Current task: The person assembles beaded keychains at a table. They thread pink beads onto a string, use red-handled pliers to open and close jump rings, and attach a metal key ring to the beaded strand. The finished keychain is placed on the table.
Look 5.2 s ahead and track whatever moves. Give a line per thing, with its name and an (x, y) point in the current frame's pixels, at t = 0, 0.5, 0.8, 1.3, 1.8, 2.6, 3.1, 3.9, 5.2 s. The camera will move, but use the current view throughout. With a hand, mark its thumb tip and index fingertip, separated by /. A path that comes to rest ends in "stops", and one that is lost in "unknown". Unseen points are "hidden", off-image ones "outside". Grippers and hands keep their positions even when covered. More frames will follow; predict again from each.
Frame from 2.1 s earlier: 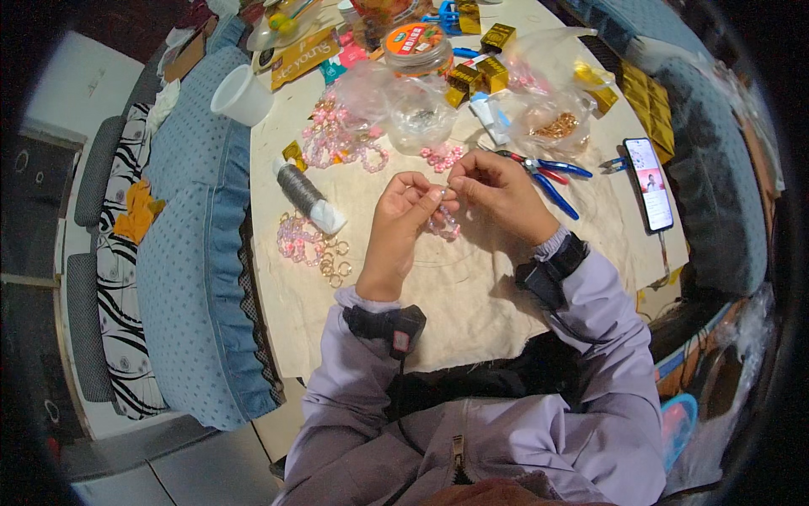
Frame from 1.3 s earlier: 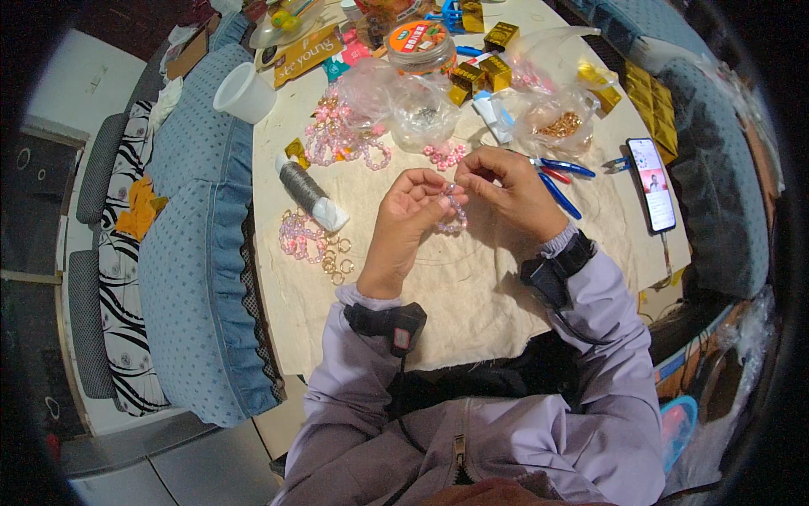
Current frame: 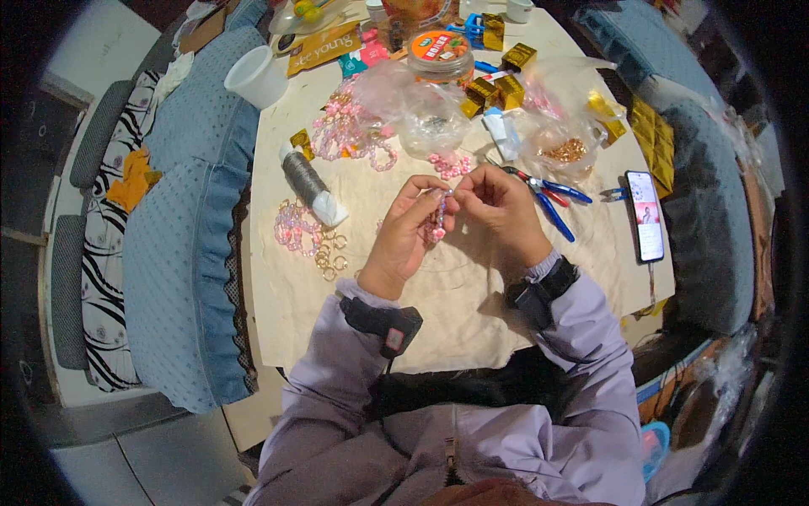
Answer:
pink beaded keychain loop with gold ring: (437, 220) (443, 222) (441, 222) (436, 222) (438, 227) (449, 232) (446, 218) (440, 204) (445, 209)
red-handled pliers: (536, 188) (536, 188) (536, 188) (536, 188) (536, 188) (536, 188) (536, 188) (536, 188) (506, 187)
left hand: (434, 193)/(440, 186) (436, 195)/(440, 187) (434, 195)/(438, 189) (427, 193)/(434, 187) (439, 201)/(442, 194) (448, 205)/(452, 204) (454, 211)/(457, 201) (445, 200)/(446, 172) (439, 193)/(432, 184)
right hand: (457, 192)/(458, 192) (458, 197)/(458, 194) (456, 198)/(455, 196) (458, 198)/(454, 197) (455, 205)/(456, 208) (457, 204)/(456, 201) (462, 210)/(463, 196) (467, 195)/(465, 186) (518, 217)/(528, 209)

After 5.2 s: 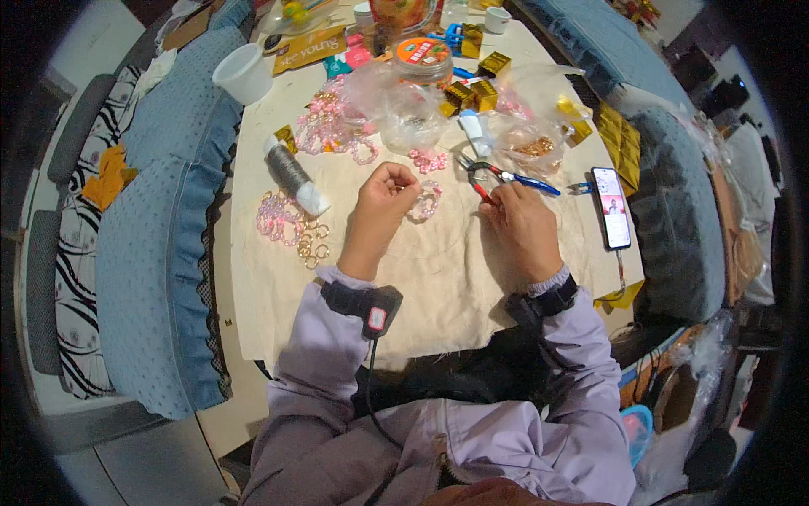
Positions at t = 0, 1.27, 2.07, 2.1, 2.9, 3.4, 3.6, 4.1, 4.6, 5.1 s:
pink beaded keychain loop with gold ring: (423, 201) (399, 191) (394, 193) (393, 193) (392, 205) (385, 189) (392, 183) (381, 195) stops
red-handled pliers: (480, 181) (452, 160) (427, 208) (426, 209) (423, 217) (424, 203) stops
left hand: (418, 185)/(411, 178) (389, 174)/(384, 168) (387, 171)/(382, 157) (387, 171)/(382, 158) (384, 185)/(383, 167) (371, 161)/(374, 151) (372, 158)/(378, 154) (362, 151)/(372, 160) (364, 151)/(370, 166) (365, 151)/(375, 161)
right hand: (492, 208)/(501, 201) (466, 160)/(443, 149) (433, 211)/(409, 218) (432, 213)/(408, 221) (427, 227)/(405, 230) (423, 215)/(405, 219) (423, 213)/(406, 217) (420, 216)/(407, 221) stops

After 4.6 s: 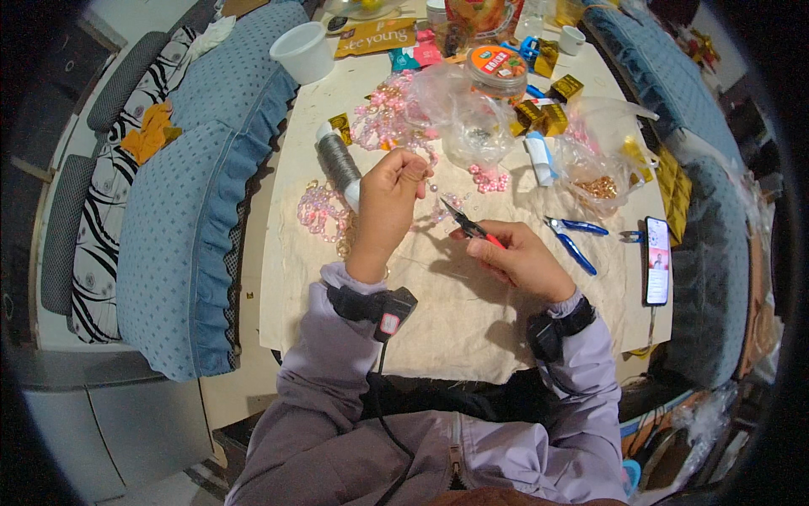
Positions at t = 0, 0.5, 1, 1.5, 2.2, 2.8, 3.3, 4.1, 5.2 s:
pink beaded keychain loop with gold ring: (437, 207) (433, 206) (438, 205) (433, 204) (443, 199) (443, 199) (441, 200) (437, 191) (482, 230)
red-handled pliers: (473, 230) (477, 227) (475, 228) (475, 227) (475, 226) (471, 228) (467, 229) (492, 214) (509, 197)
left hand: (424, 158)/(427, 174) (426, 159)/(434, 171) (423, 160)/(430, 169) (414, 158)/(421, 168) (417, 159)/(428, 163) (434, 177)/(412, 167) (425, 174)/(396, 176) (434, 169)/(419, 155) (484, 214)/(477, 169)
right hand: (466, 243)/(454, 238) (468, 240)/(459, 238) (464, 242)/(458, 237) (467, 248)/(464, 239) (469, 247)/(468, 240) (463, 246)/(463, 242) (458, 251)/(459, 238) (481, 232)/(479, 223) (490, 205)/(485, 190)

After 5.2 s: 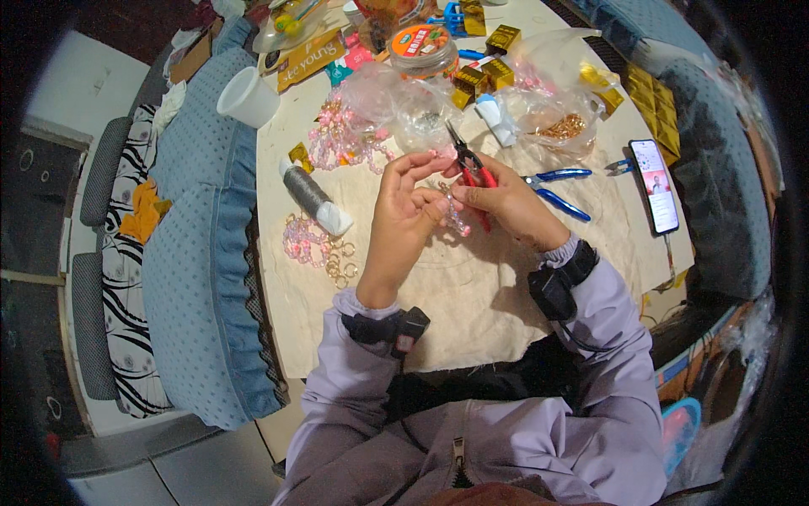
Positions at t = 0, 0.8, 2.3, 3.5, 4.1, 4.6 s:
pink beaded keychain loop with gold ring: (454, 213) (450, 215) (452, 224) (401, 192) (394, 185) (395, 187)
red-handled pliers: (471, 171) (477, 162) (494, 154) (454, 181) (448, 190) (448, 191)
left hand: (448, 197)/(428, 155) (444, 195)/(429, 160) (444, 196)/(463, 204) (389, 165)/(398, 168) stops
right hand: (454, 185)/(446, 172) (459, 179)/(453, 162) (468, 168)/(466, 154) (445, 204)/(452, 161) (444, 212)/(447, 171) (448, 214)/(448, 173)

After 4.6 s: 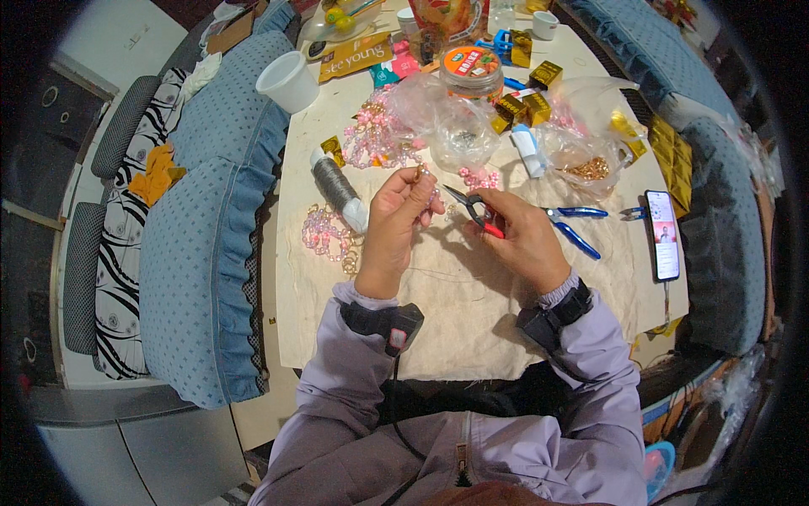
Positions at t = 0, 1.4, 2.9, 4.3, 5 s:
pink beaded keychain loop with gold ring: (427, 196) (447, 210) (441, 210) (439, 201) (448, 208)
red-handled pliers: (475, 210) (494, 193) (474, 212) (477, 216) (505, 208)
left hand: (427, 177)/(433, 178) (458, 204)/(458, 202) (430, 184)/(443, 182) (439, 185)/(440, 182) (441, 184)/(453, 186)
right hand: (471, 232)/(478, 192) (477, 216)/(481, 186) (478, 233)/(482, 196) (463, 233)/(469, 224) (482, 223)/(477, 201)

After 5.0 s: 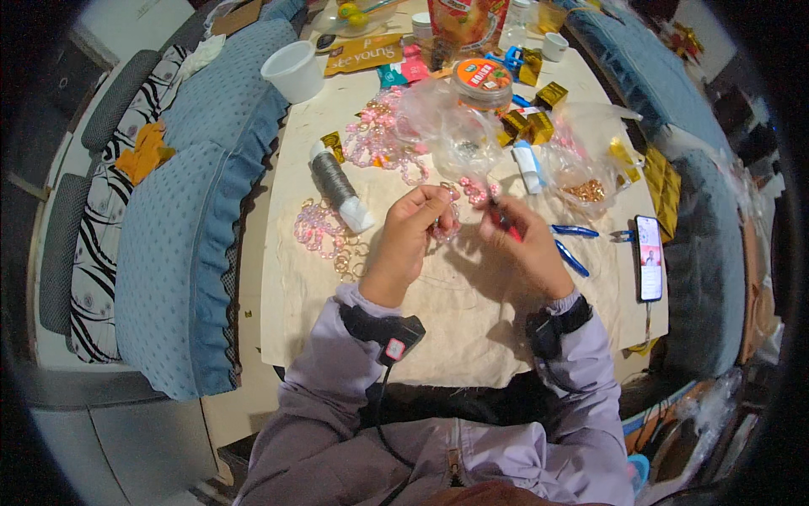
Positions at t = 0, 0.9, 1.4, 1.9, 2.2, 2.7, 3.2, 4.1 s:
pink beaded keychain loop with gold ring: (447, 215) (469, 246) (468, 245) (468, 247) (471, 247) (474, 246) (472, 242) (435, 206)
red-handled pliers: (503, 220) (515, 201) (516, 199) (516, 198) (516, 199) (518, 200) (517, 199) (486, 219)
left hand: (444, 191)/(454, 194) (467, 216)/(476, 229) (468, 218)/(478, 222) (469, 221)/(476, 222) (475, 229)/(476, 223) (468, 220)/(469, 207) (465, 217)/(466, 203) (435, 185)/(434, 179)
right hand: (480, 233)/(476, 211) (490, 208)/(492, 186) (490, 207)/(492, 185) (490, 208)/(491, 188) (488, 208)/(491, 189) (491, 208)/(492, 189) (491, 206)/(492, 189) (468, 237)/(466, 216)

